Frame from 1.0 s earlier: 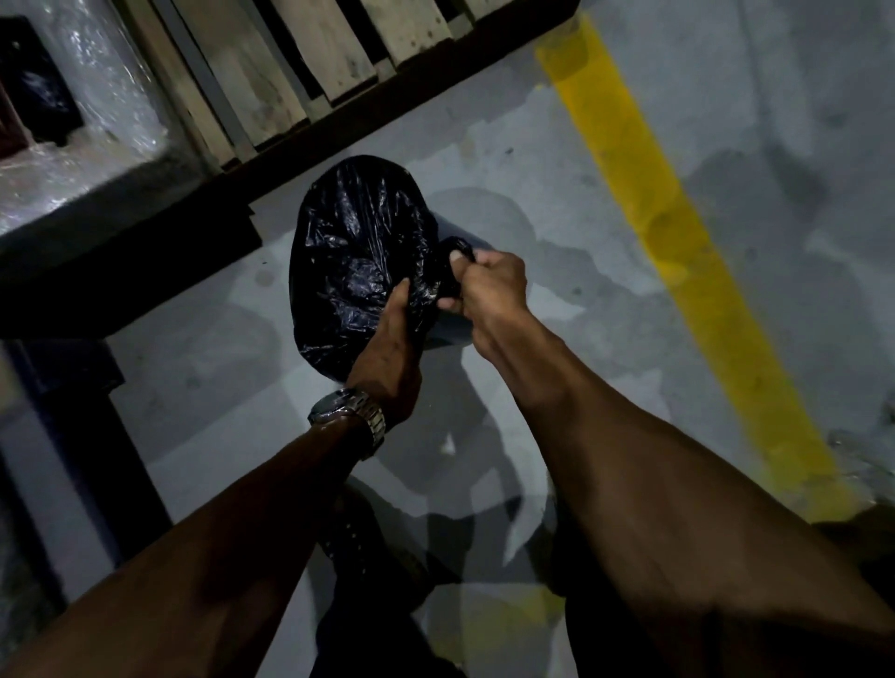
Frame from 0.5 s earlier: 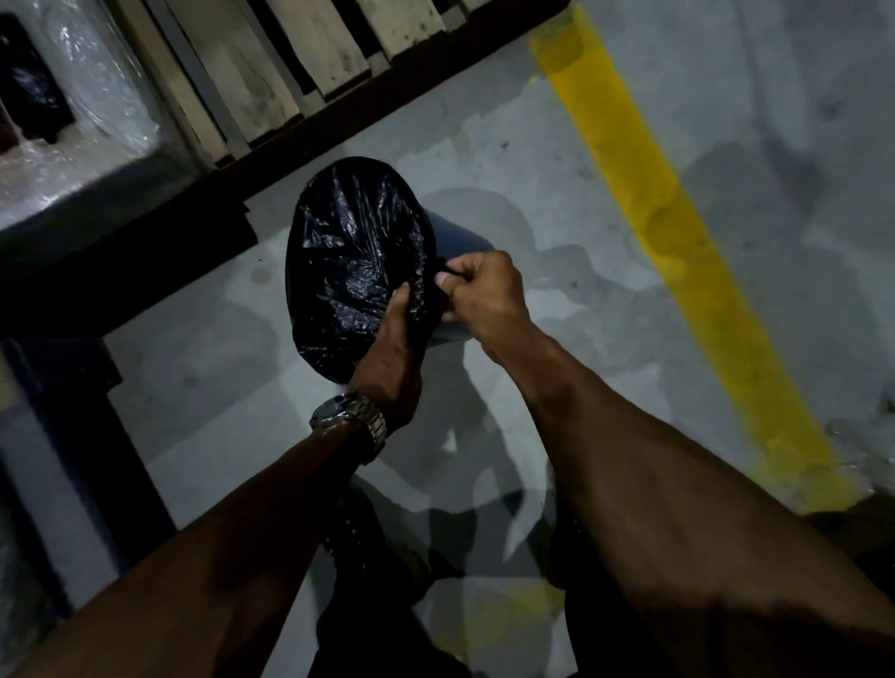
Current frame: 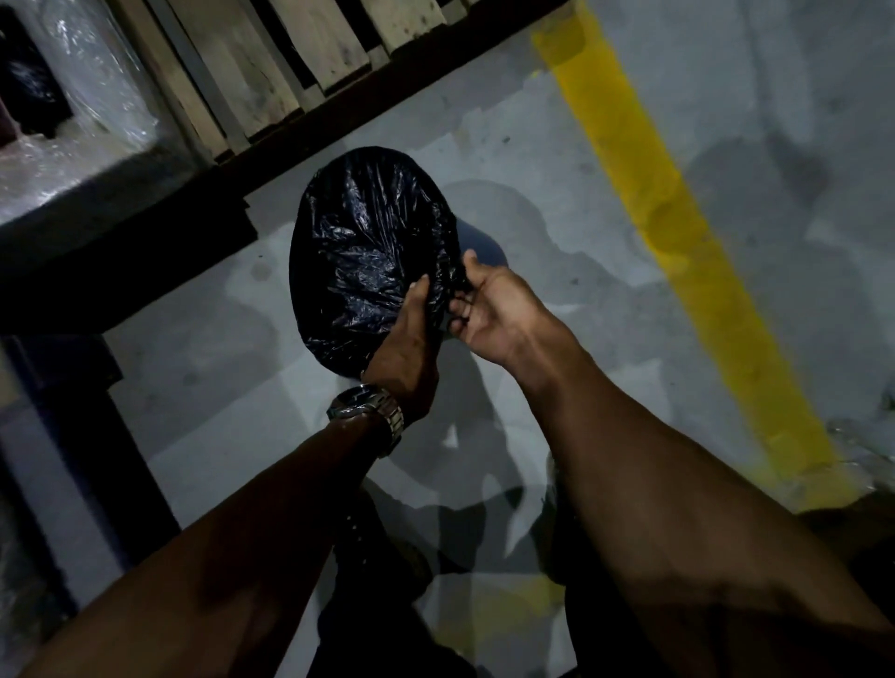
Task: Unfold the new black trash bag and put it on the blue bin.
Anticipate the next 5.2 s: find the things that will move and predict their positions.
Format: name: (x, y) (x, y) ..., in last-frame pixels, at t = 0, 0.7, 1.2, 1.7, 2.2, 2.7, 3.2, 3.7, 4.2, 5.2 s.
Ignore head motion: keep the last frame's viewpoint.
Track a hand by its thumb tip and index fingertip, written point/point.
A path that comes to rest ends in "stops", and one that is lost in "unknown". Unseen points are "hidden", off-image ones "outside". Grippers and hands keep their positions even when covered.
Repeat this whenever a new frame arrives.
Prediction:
black trash bag: (372, 256) (406, 250) (459, 266) (479, 297) (476, 287) (465, 305) (455, 310) (417, 323) (382, 308) (40, 375)
blue bin: (468, 252) (417, 264) (457, 276) (476, 302) (478, 304) (476, 308) (461, 312) (429, 323) (402, 308) (82, 369)
left hand: (455, 324)/(430, 277) (469, 345)/(470, 268) (500, 388)/(520, 322) (452, 360)/(445, 324) (438, 355)/(454, 320) (381, 342)/(352, 332) (374, 306)/(320, 278) (367, 366)/(354, 381) (352, 353)/(333, 314) (157, 448)/(136, 405)
right hand: (460, 255)/(443, 270) (478, 251)/(468, 272) (531, 325)/(530, 325) (565, 336)/(560, 345) (486, 350)/(483, 313) (583, 315)/(621, 297) (486, 397)/(466, 396) (537, 312)/(562, 299) (495, 309)/(511, 291) (172, 385)/(189, 364)

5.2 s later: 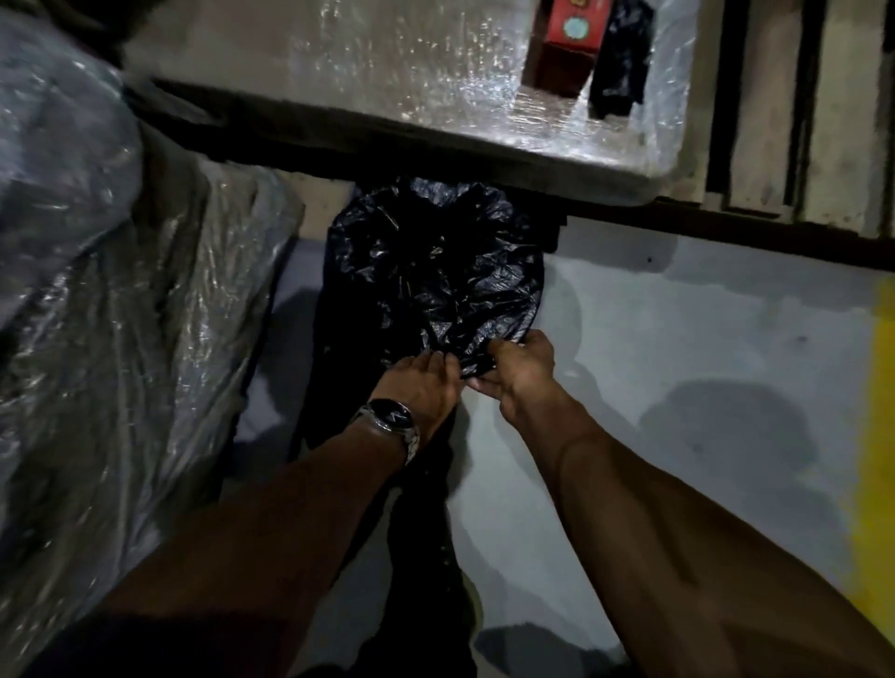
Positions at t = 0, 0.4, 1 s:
black trash bag: (438, 273) (402, 264) (373, 195)
blue bin: (438, 280) (407, 273) hidden
left hand: (447, 389)/(451, 340) (418, 369)/(421, 345) (547, 156)/(585, 56)
right hand: (487, 346)/(499, 335) (466, 341)/(478, 324) (661, 117)/(665, 122)

